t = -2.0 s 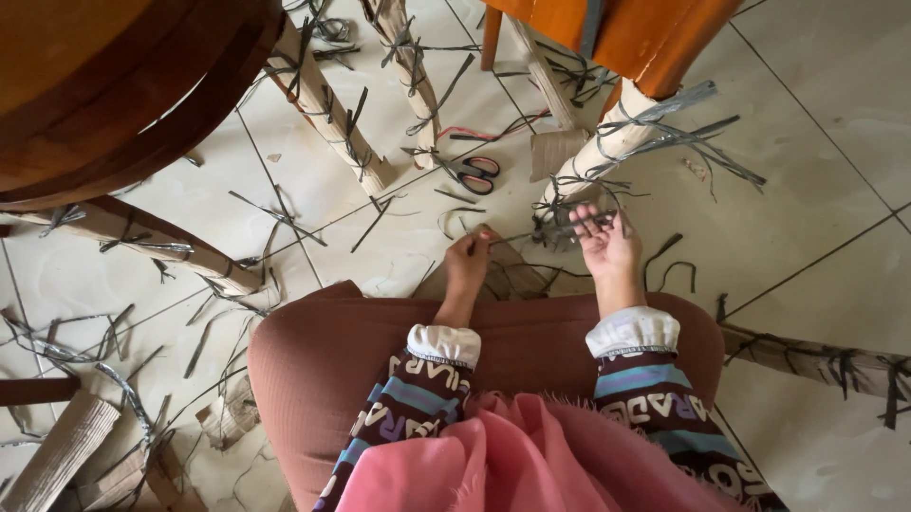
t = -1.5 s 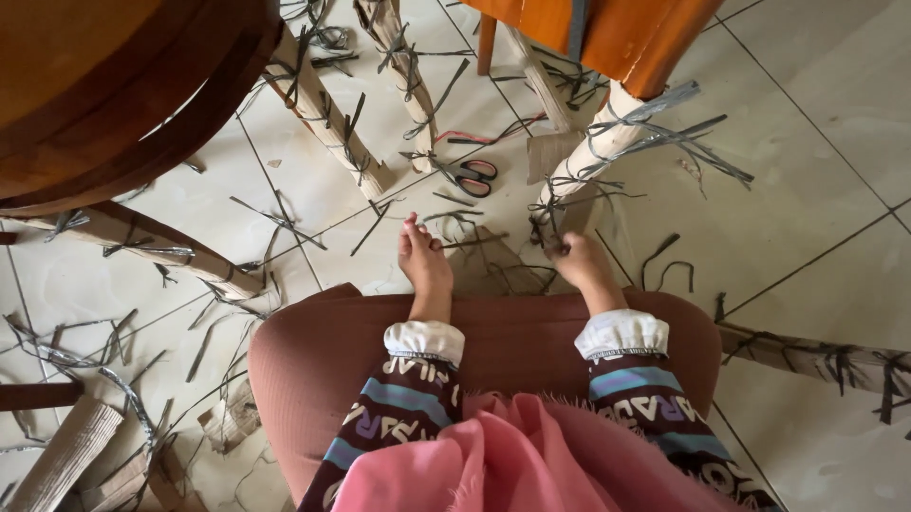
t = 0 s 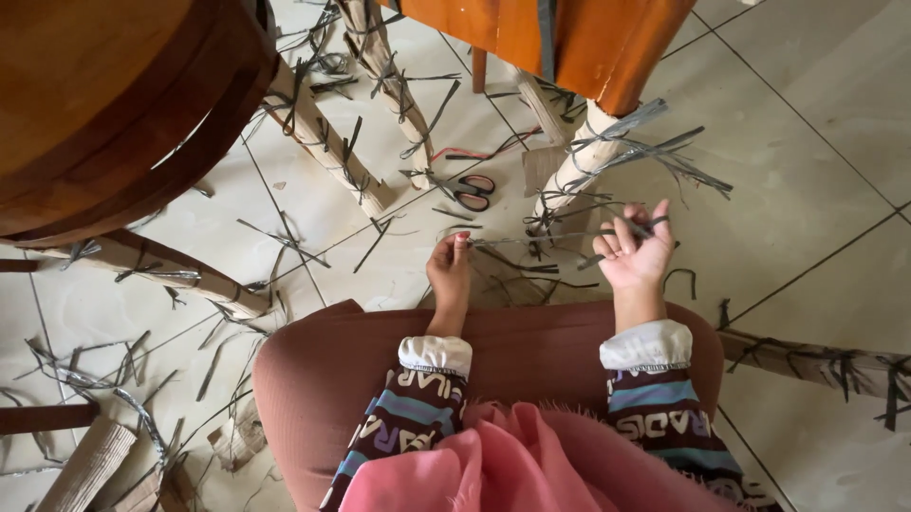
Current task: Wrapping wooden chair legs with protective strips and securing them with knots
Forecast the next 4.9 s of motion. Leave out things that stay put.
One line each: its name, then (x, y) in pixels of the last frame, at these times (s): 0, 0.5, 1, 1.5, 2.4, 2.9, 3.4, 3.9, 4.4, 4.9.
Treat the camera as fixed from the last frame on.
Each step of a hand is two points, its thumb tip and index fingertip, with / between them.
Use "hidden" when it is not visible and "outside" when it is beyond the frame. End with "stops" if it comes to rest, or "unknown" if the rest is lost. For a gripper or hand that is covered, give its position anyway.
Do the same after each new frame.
orange wooden cabinet with curved legs: (569, 50) (569, 50) (569, 50) outside outside outside outside outside outside outside
scissors with black and pink handles: (464, 191) (464, 191) (464, 191) (468, 203) (459, 235) (452, 259) stops
gray raffia tying string: (612, 239) (545, 227) (544, 230) (531, 232) (533, 224) hidden hidden hidden hidden (556, 192)
left hand: (460, 236)/(466, 233) (476, 250)/(472, 241) (491, 244)/(496, 219) (506, 242)/(495, 221) (481, 296)/(477, 289) (566, 189)/(546, 144) (501, 185)/(497, 153) (449, 186)/(455, 158) (429, 182)/(429, 161) (399, 176)/(396, 182)
right hand: (670, 205)/(630, 212) (535, 216)/(565, 206) (529, 220)/(546, 210) (524, 213)/(536, 204) (523, 198)/(537, 221) (521, 191)/(536, 218) (516, 213)/(532, 227) (528, 236)/(539, 241) (451, 227)/(459, 223) (566, 163)/(551, 172)

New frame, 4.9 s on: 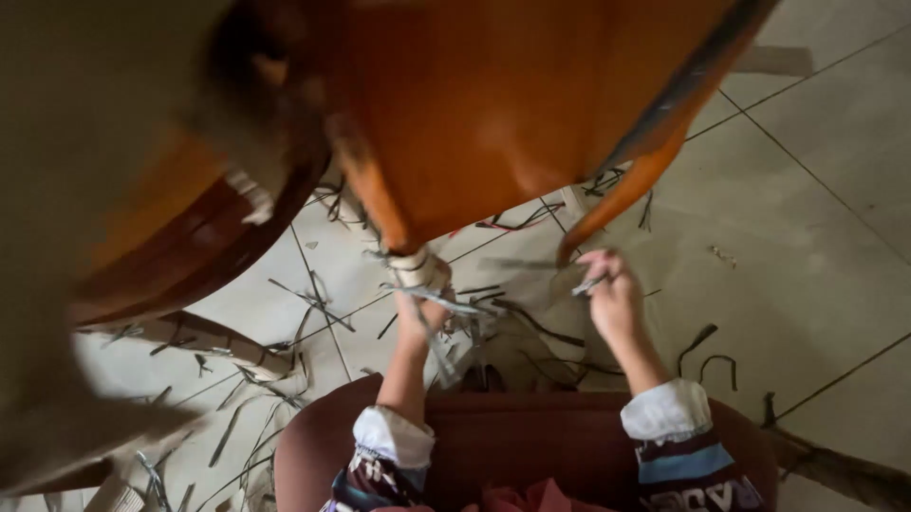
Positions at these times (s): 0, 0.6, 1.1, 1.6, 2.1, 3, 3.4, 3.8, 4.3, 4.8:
orange wooden cabinet with curved legs: (512, 114) (454, 111) (453, 113) (473, 120) (481, 109) (464, 132) (450, 101) stops
gray raffia tying string: (587, 284) (598, 251) (605, 248) (609, 253) (601, 259) (591, 295) (627, 336) (588, 293) (602, 290) (652, 313)
brown cardboard wrapping strip: (598, 341) (598, 341) (598, 341) (598, 341) (598, 341) (598, 341) (598, 341) (593, 314) (603, 332) (592, 300)
left hand: (427, 259)/(423, 265) (445, 289)/(444, 287) (446, 293)/(441, 272) (446, 280)/(446, 267) (441, 265)/(434, 258) (401, 244)/(405, 231) (466, 409)/(471, 349) (496, 380)/(496, 376) (496, 376)/(501, 365) (535, 345)/(529, 301)
right hand: (598, 257)/(582, 263) (606, 212)/(582, 203) (620, 209)/(593, 198) (628, 217)/(598, 205) (619, 227)/(598, 216) (606, 265)/(588, 264) (613, 311)/(615, 312) (582, 304)/(589, 268) (589, 297)/(591, 283) (629, 256)/(641, 243)

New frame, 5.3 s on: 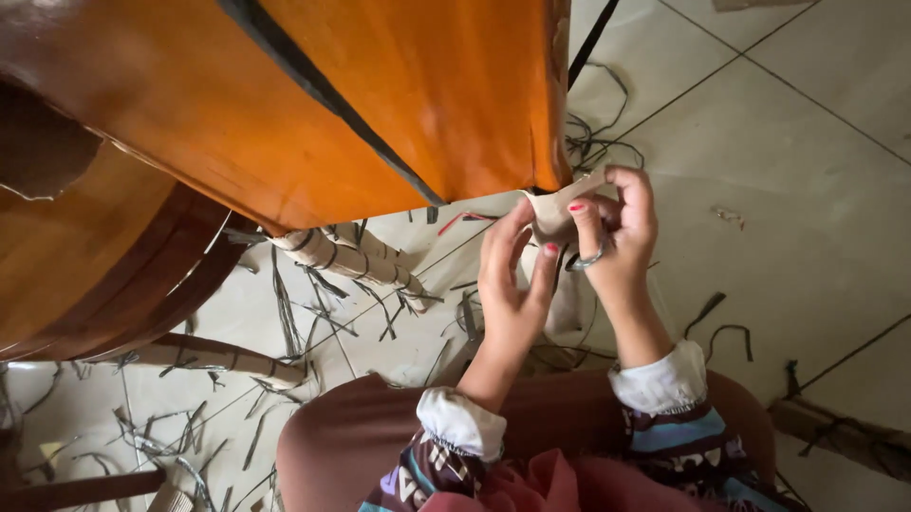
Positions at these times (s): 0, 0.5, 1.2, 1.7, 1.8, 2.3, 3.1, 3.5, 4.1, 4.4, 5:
gray raffia tying string: (585, 262) (585, 264) (642, 226) (647, 188) (630, 190) (613, 216) (583, 220) (581, 221) (589, 222) (581, 237) (623, 144)
left hand: (548, 246)/(521, 205) (553, 229)/(520, 198) (533, 210)/(541, 221) (538, 207)/(546, 215) (540, 209)/(540, 227) (537, 209)/(541, 226) (540, 207)/(545, 229) (544, 199)/(561, 205) (538, 214)/(562, 202) (536, 210)/(543, 222) (530, 200)/(513, 236)
right hand: (581, 199)/(606, 179) (575, 189)/(569, 171) (618, 178)/(619, 171) (658, 206)/(648, 169) (657, 181)/(658, 161) (639, 174)/(631, 177) (618, 171)/(613, 211) (619, 157)/(620, 201) (687, 232)/(709, 172) (582, 204)/(576, 172) (649, 160)/(630, 167)

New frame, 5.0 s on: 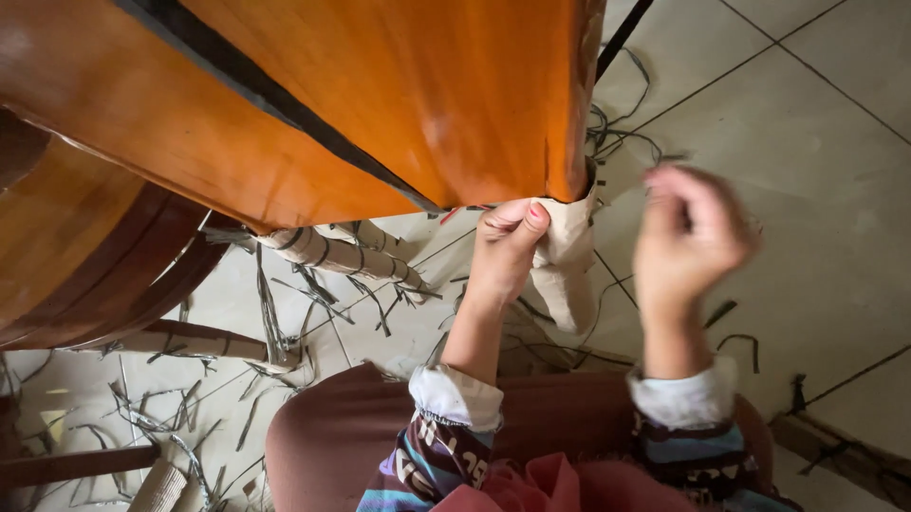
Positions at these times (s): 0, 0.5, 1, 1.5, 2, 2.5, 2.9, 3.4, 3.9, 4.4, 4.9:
gray raffia tying string: (648, 149) (579, 303) (487, 255) (562, 293) (606, 227) (609, 257) (605, 258) (583, 266) (574, 265) (507, 225) (526, 198)
brown cardboard wrapping strip: (567, 260) (562, 261) (557, 260) (570, 257) (579, 266) (576, 274) (581, 278) (568, 271) stops
left hand: (539, 206)/(519, 242) (549, 187)/(566, 186) (547, 203)/(530, 202) (561, 244)/(581, 242) (588, 230)/(589, 216) (569, 235)/(595, 229) (572, 235)/(592, 228) (571, 229)/(590, 231) (545, 229)/(555, 218) (568, 213)/(544, 214) (544, 240)/(519, 210)
right hand: (676, 169)/(654, 176) (548, 221)/(570, 189) (553, 211)/(578, 177) (591, 207)/(583, 175) (613, 273)/(593, 251) (633, 346)/(602, 336) (703, 295)/(671, 298) (574, 250)/(578, 249) (601, 251)/(584, 271) (583, 232)/(555, 232) (577, 228)/(564, 247)

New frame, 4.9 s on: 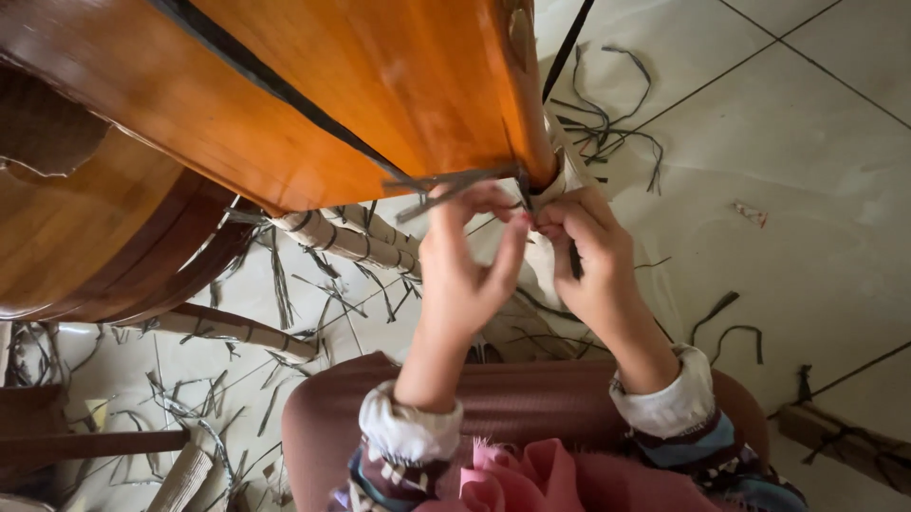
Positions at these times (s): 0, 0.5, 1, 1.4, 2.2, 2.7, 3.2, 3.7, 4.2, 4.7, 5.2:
gray raffia tying string: (505, 181) (524, 192) (528, 243) (532, 229) (548, 208) (558, 203) (563, 204) (568, 216) (554, 226) (558, 227) (566, 212)
left hand: (521, 217)/(498, 190) (524, 215)/(537, 217) (410, 269)/(411, 282) (497, 253)/(512, 270) (465, 212)/(469, 229) (534, 224)/(536, 221) (530, 203)/(542, 200) (548, 211)/(548, 198) (546, 205)/(549, 197) (547, 217)/(542, 205) (528, 221)/(528, 215)
right hand: (553, 208)/(543, 226) (544, 220)/(543, 226) (546, 217)/(544, 224) (544, 215)/(542, 219) (576, 171)/(581, 177) (573, 171)/(577, 175) (568, 193)/(576, 204) (535, 248)/(511, 239) (553, 219)/(547, 223) (540, 202)/(563, 203) (531, 210)/(526, 208)

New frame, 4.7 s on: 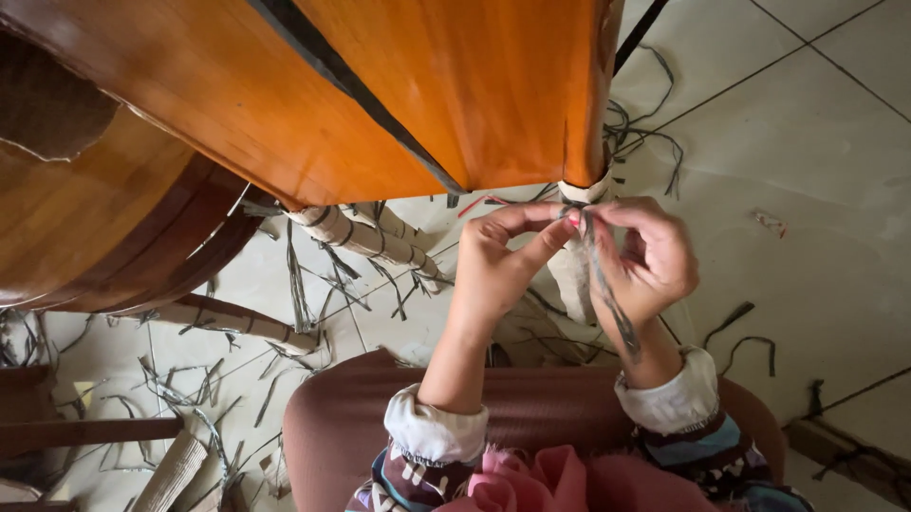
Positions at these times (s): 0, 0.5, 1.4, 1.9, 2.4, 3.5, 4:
gray raffia tying string: (587, 230) (596, 215) (608, 214) (595, 220) (582, 215) (677, 173) (677, 173)
left hand: (585, 223)/(578, 210) (562, 225)/(561, 219) (581, 226)/(566, 198) (564, 222)/(540, 199) (548, 212)/(533, 195) (492, 373)/(496, 357) (484, 402)/(489, 392)
right hand: (580, 208)/(604, 209) (568, 214)/(565, 213) (575, 228)/(578, 233) (566, 235)/(575, 239) (576, 226)/(584, 238) (533, 379)/(536, 368) (574, 312)/(574, 306)

